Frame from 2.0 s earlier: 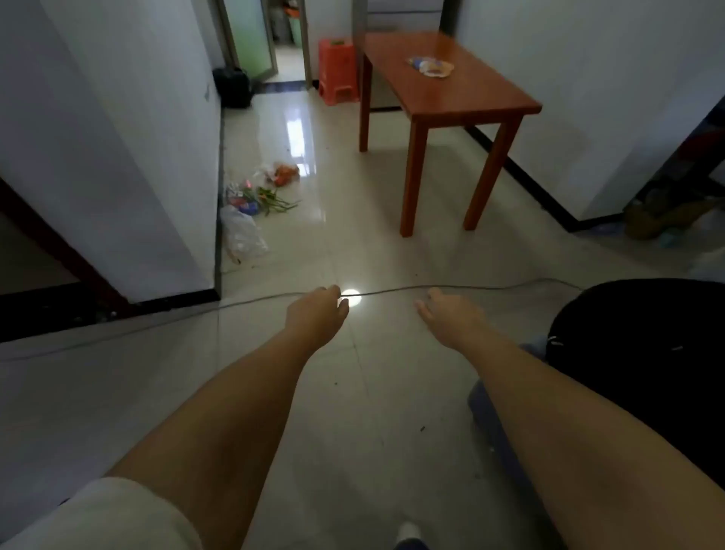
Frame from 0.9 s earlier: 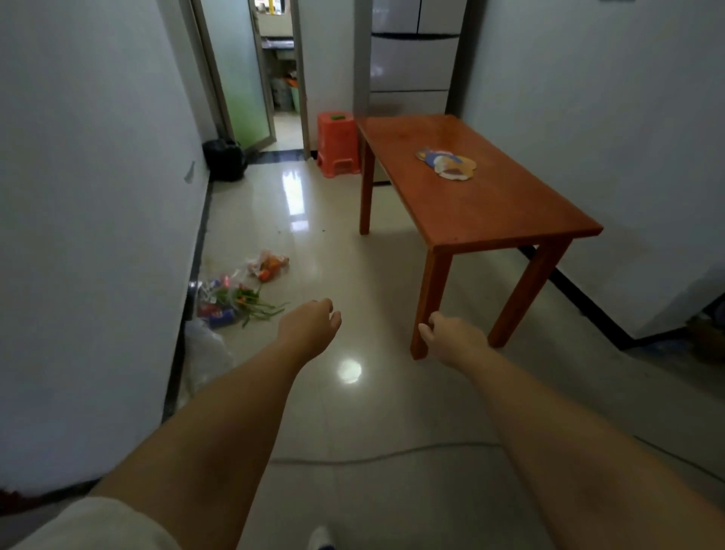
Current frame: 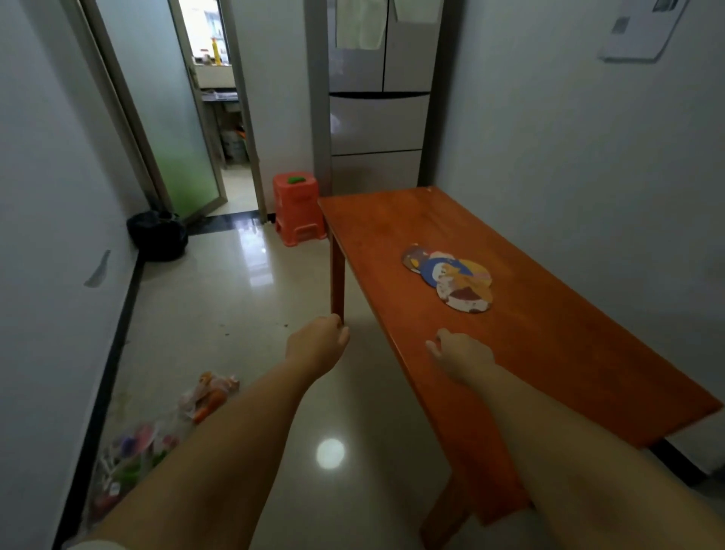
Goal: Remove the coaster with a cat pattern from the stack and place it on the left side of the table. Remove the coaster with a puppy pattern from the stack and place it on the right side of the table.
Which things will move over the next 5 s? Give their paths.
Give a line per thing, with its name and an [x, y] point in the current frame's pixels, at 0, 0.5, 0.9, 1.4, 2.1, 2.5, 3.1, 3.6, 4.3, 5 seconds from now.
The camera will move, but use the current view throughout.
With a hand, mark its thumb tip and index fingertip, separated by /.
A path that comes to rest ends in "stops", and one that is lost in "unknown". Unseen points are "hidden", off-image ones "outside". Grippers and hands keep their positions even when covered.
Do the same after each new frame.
orange cat-pattern coaster: [464, 294] [464, 294] [464, 294] [464, 294] [465, 283] [436, 235] [362, 204] [352, 214] stops
left hand: [346, 324]/[338, 328] [343, 231]/[338, 238] [415, 231]/[413, 233] [454, 274]/[456, 276] [454, 274]/[449, 262] [428, 229]/[422, 224] [361, 202]/[358, 198] [352, 214]/[349, 211] [389, 209]/[387, 205] [437, 259]/[437, 260]
right hand: [428, 339]/[437, 345] [398, 263]/[408, 271] [456, 265]/[462, 268] [489, 308]/[501, 316] [492, 304]/[491, 304] [463, 248]/[463, 250] [382, 218]/[383, 217] [367, 229]/[369, 231] [405, 230]/[411, 239] [463, 290]/[473, 303]

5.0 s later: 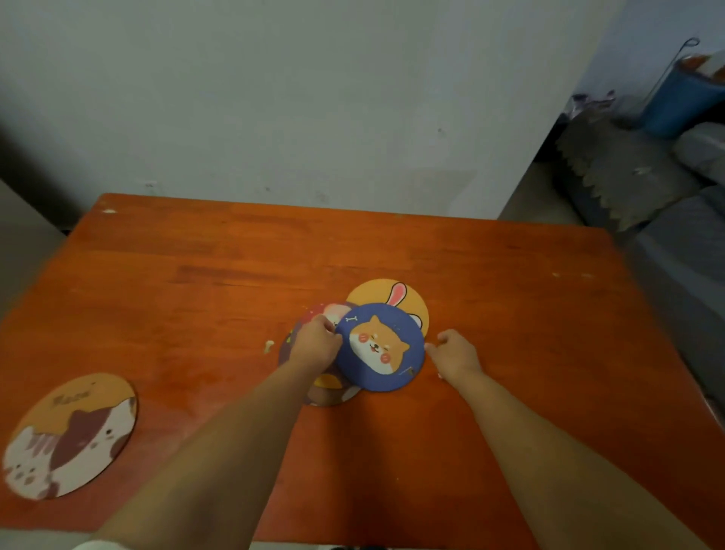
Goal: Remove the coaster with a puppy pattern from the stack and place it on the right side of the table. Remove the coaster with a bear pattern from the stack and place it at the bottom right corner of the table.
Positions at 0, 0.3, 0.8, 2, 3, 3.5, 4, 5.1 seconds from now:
blue puppy-pattern coaster: [379, 347] [378, 348] [451, 362] [526, 450] stops
purple coaster with pink bear and balloon: [318, 344] [318, 344] [318, 344] [318, 344] [333, 344] [422, 332] [645, 425] [677, 278]
left hand: [335, 335]/[333, 334] [341, 328]/[341, 328] [402, 347]/[400, 345] [467, 419]/[449, 405] [299, 323]/[301, 323] [378, 303]/[374, 310] [573, 378]/[585, 393] [619, 282]/[636, 286]
right hand: [425, 344]/[438, 339] [416, 341]/[423, 352] [500, 353]/[501, 354] [568, 425]/[583, 423] [376, 352]/[382, 366] [475, 334]/[478, 340] [705, 426]/[717, 440] [690, 261]/[714, 260]

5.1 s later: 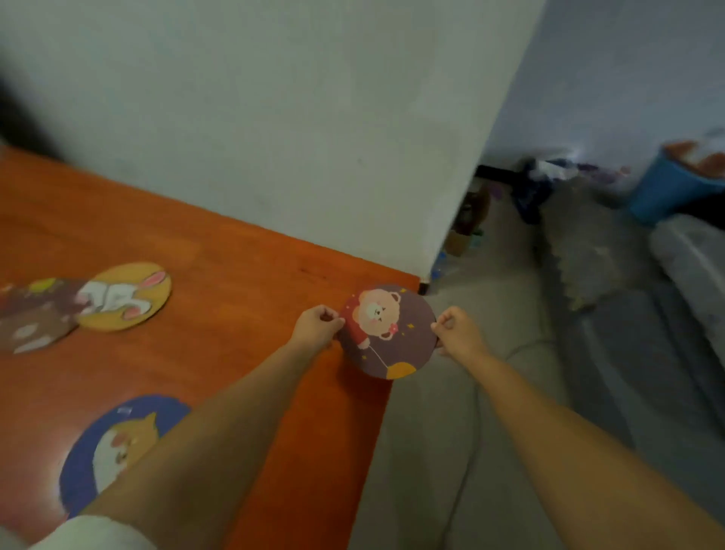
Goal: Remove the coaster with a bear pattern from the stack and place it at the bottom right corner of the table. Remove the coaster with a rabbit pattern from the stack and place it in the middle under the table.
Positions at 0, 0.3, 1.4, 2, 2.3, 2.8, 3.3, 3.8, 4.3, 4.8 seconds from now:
purple coaster with pink bear and balloon: [387, 331] [350, 341] [339, 384] stops
yellow rabbit-pattern coaster: [122, 296] [122, 296] [122, 296] [122, 296] [122, 296] [122, 296] [122, 296] [122, 296] [141, 283] [211, 271]
left hand: [340, 320]/[337, 325] [303, 353]/[303, 360] [308, 427]/[311, 431] [271, 319]/[276, 338] [247, 254]/[255, 266] [261, 206]/[265, 213] [199, 241]/[207, 247] [148, 301]/[156, 296] [150, 312]/[151, 298] [232, 294]/[230, 293]
right hand: [433, 324]/[440, 327] [380, 312]/[386, 313] [348, 349]/[357, 338] [318, 254]/[326, 252] [315, 212]/[315, 219] [297, 167]/[299, 171] [215, 193]/[217, 194] [135, 238]/[138, 241] [111, 267]/[113, 259] [175, 261]/[170, 255]

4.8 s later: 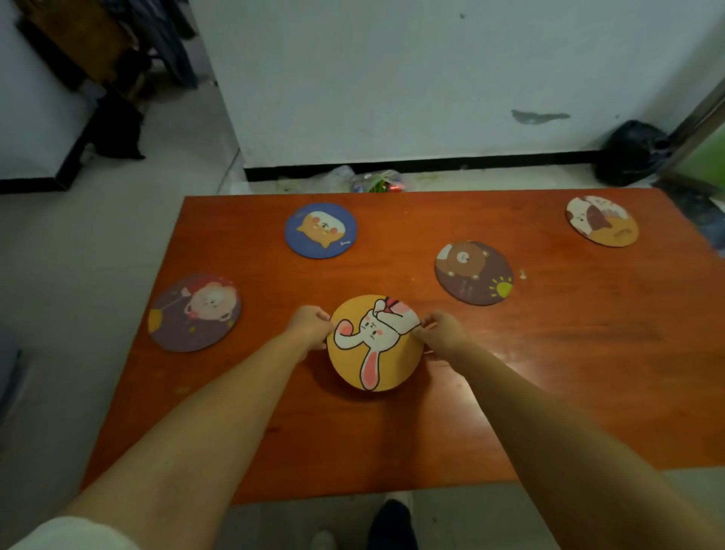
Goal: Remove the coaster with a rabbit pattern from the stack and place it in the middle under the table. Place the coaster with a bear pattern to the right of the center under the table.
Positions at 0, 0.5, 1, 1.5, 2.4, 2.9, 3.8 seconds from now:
yellow rabbit-pattern coaster: [375, 342] [326, 402] [328, 404] [340, 399] stops
brown coaster with bear and sun: [475, 272] [475, 272] [475, 272] [475, 272] [479, 273] [593, 307] [694, 382]
left hand: [330, 325]/[331, 323] [282, 386]/[279, 385] [300, 376]/[289, 373] [415, 290]/[410, 291] [446, 269]/[438, 271] [550, 297]/[554, 295] [648, 376]/[647, 375]
right hand: [415, 330]/[422, 330] [365, 383]/[376, 383] [385, 374]/[401, 370] [510, 301]/[508, 304] [507, 268]/[516, 270] [626, 302]/[633, 303] [719, 370]/outside

